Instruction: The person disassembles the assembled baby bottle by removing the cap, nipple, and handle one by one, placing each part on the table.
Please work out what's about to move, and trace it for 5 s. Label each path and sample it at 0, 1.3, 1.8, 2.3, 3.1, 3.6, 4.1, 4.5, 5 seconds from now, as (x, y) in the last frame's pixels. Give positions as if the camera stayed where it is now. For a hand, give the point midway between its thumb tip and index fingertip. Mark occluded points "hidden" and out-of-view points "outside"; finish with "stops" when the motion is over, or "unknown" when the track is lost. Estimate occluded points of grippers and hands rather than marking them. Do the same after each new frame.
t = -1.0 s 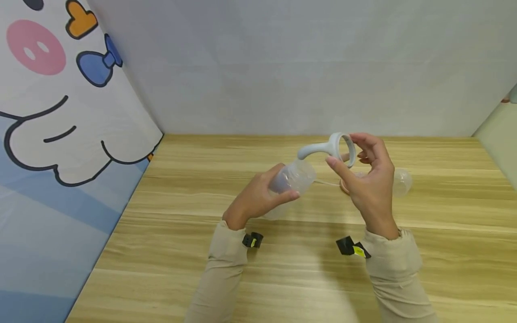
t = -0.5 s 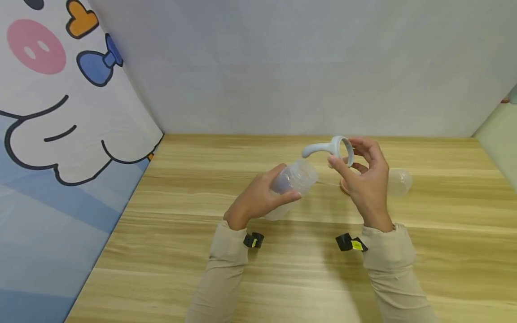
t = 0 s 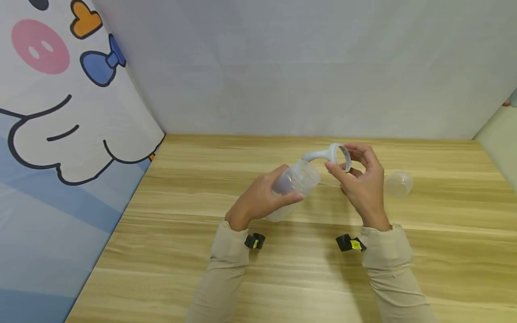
translucent baby bottle body: (294, 183) (292, 181) (292, 181) (290, 181) (288, 179) (286, 179) (281, 172) (269, 164) (264, 161)
pale blue bottle handle ring: (335, 158) (323, 166) (322, 170) (319, 170) (311, 169) (306, 167) stops
left hand: (294, 186) (291, 185) (291, 185) (292, 183) (290, 182) (288, 179) (284, 170) (274, 161) (269, 160)
right hand: (327, 155) (317, 164) (316, 167) (313, 169) (311, 177) (321, 164) (331, 157) stops

